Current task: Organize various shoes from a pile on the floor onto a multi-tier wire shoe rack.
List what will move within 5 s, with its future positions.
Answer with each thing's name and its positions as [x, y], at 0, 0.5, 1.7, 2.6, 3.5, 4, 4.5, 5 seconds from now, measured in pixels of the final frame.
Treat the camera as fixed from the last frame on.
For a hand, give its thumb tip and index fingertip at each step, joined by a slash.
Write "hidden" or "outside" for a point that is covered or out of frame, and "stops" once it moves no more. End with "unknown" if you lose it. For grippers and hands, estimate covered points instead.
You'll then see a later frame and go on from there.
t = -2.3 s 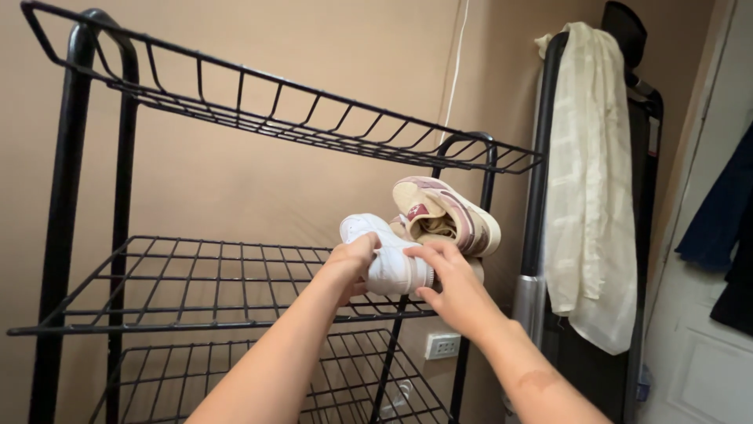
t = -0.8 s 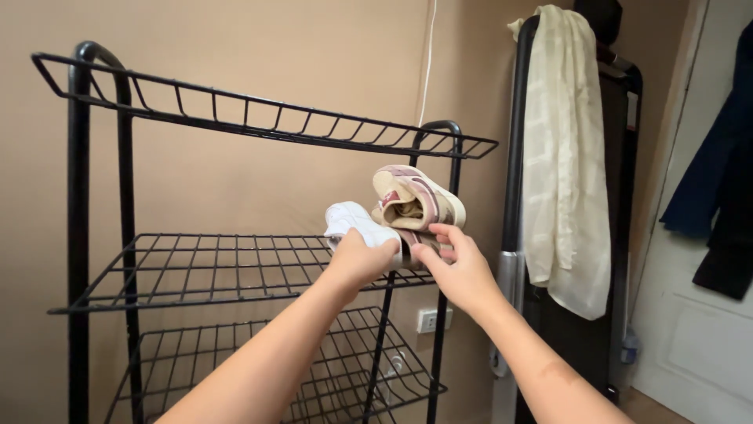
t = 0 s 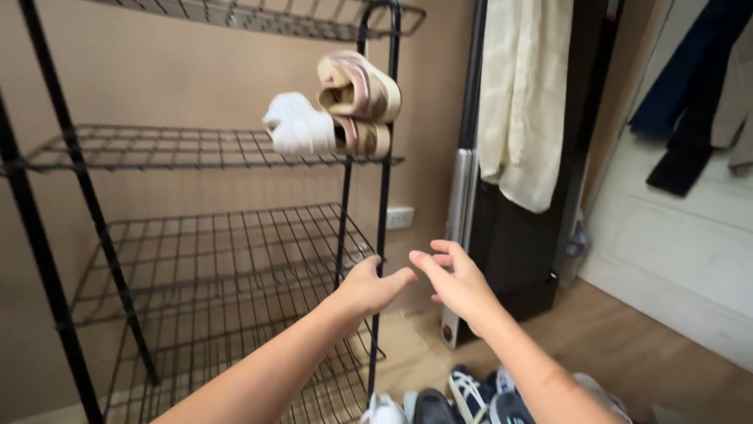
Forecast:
white sneaker: [382, 412] [382, 412] [423, 412] [469, 370] hidden outside outside outside
left hand: [413, 274]/[373, 259] [425, 390]/[390, 372] outside/[408, 419] [447, 375]/[410, 345] [461, 69]/[392, 40] outside outside [293, 30]/[275, 29]
right hand: [416, 255]/[434, 244] [425, 383]/[443, 363] outside [421, 394]/[441, 325] [409, 153]/outside [283, 12]/outside [283, 49]/outside [298, 72]/outside

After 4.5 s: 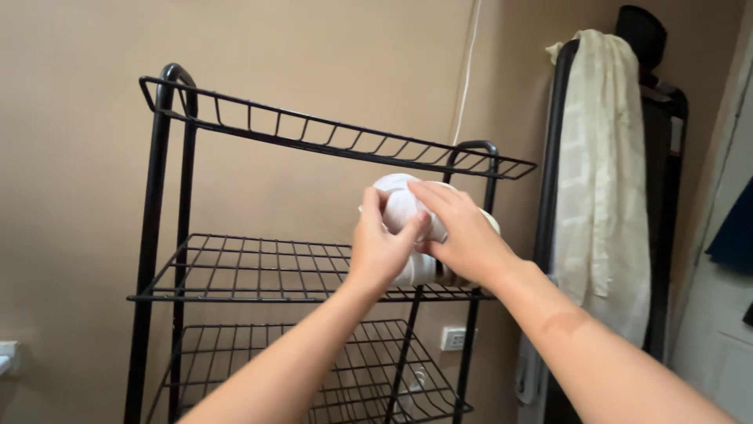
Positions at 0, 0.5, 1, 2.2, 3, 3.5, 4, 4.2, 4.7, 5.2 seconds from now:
white sneaker: [415, 270] [415, 270] [404, 266] [390, 272] [404, 273] [398, 274] stops
white sneaker: [402, 204] [389, 209] [388, 213] [398, 220] [398, 222] [394, 223] stops
left hand: [425, 211]/[396, 202] [419, 225]/[398, 215] [402, 274]/[386, 233] [408, 241]/[402, 233] [406, 233]/[412, 227] [388, 219]/[384, 224] [371, 231]/[369, 228] [385, 259]/[380, 266] [389, 278]/[387, 266] [390, 269]/[367, 245]
right hand: [420, 248]/[409, 184] [418, 253]/[401, 199] [426, 256]/[398, 212] [451, 258]/[456, 215] [403, 272]/[440, 252] [402, 266]/[446, 228] [381, 250]/[430, 210] [386, 256]/[429, 211] [398, 260]/[423, 216] [396, 263]/[420, 211]

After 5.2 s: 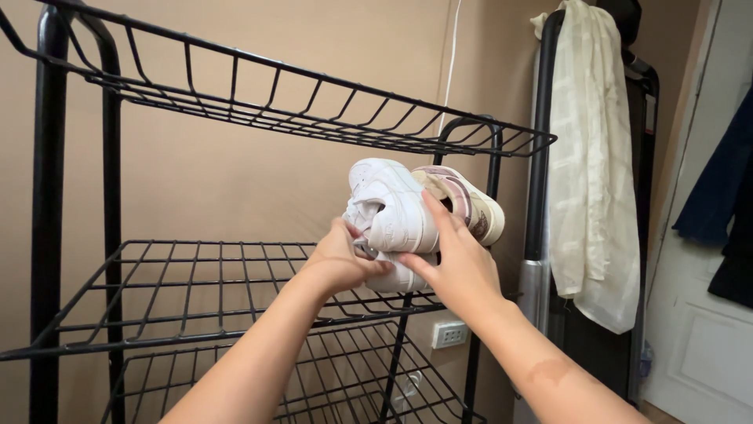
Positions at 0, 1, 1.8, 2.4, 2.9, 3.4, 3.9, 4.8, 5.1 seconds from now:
white sneaker: [394, 272] [399, 272] [413, 280] stops
left hand: [390, 266]/[357, 237] [379, 262]/[337, 223] [479, 347]/[402, 279] outside outside outside outside outside outside
right hand: [401, 259]/[427, 192] [428, 247]/[450, 195] [546, 326]/[529, 306] outside outside outside outside outside outside

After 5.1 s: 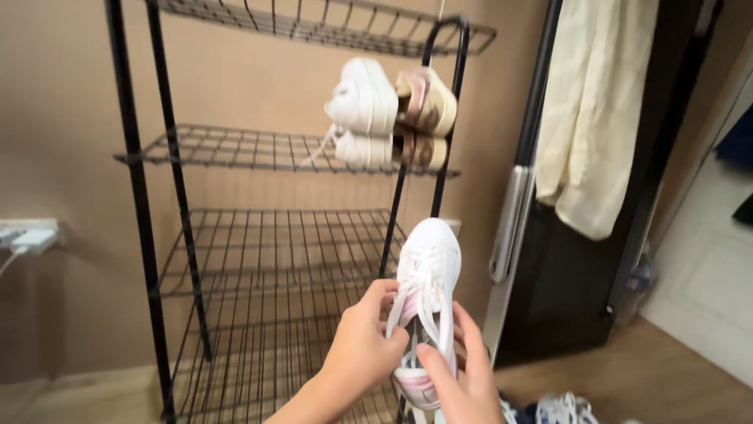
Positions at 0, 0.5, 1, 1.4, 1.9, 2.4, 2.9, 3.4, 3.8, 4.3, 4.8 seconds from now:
white sneaker with pink heel: [426, 306] [360, 156] [285, 109] [289, 102] [300, 116] [305, 127] [302, 129] [304, 129] [312, 130] stops
left hand: [400, 328]/[401, 282] [331, 196]/[324, 157] [276, 119]/[262, 111] [283, 113]/[281, 109] [305, 131]/[303, 126] [301, 141]/[304, 135] [285, 131]/[283, 130] [295, 139]/[295, 139] [300, 138]/[308, 135] [295, 145]/[305, 141] [299, 147]/[308, 144]
right hand: [424, 350]/[452, 303] [357, 217]/[393, 155] [272, 161]/[311, 100] [281, 137]/[295, 86] [292, 143]/[290, 96] [300, 152]/[296, 112] [298, 142]/[308, 107] [325, 129]/[386, 72] [333, 145]/[387, 67] [336, 150]/[387, 69] [340, 148]/[398, 79]

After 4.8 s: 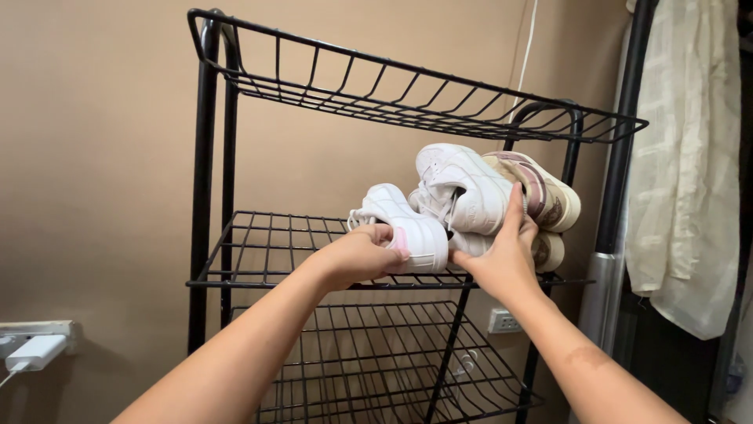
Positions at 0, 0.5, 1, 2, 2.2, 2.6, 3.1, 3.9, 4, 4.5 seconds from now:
white sneaker: [464, 188] [464, 187] [470, 194] [492, 183] stops
white sneaker with pink heel: [404, 228] [401, 228] [406, 235] [371, 235] stops
left hand: [408, 255]/[411, 248] [410, 251]/[396, 241] [408, 211]/[370, 200] outside/[525, 417] outside outside outside outside outside outside
right hand: [452, 255]/[529, 182] [450, 251]/[528, 183] [464, 242]/[534, 189] outside/[611, 411] outside outside outside outside outside outside

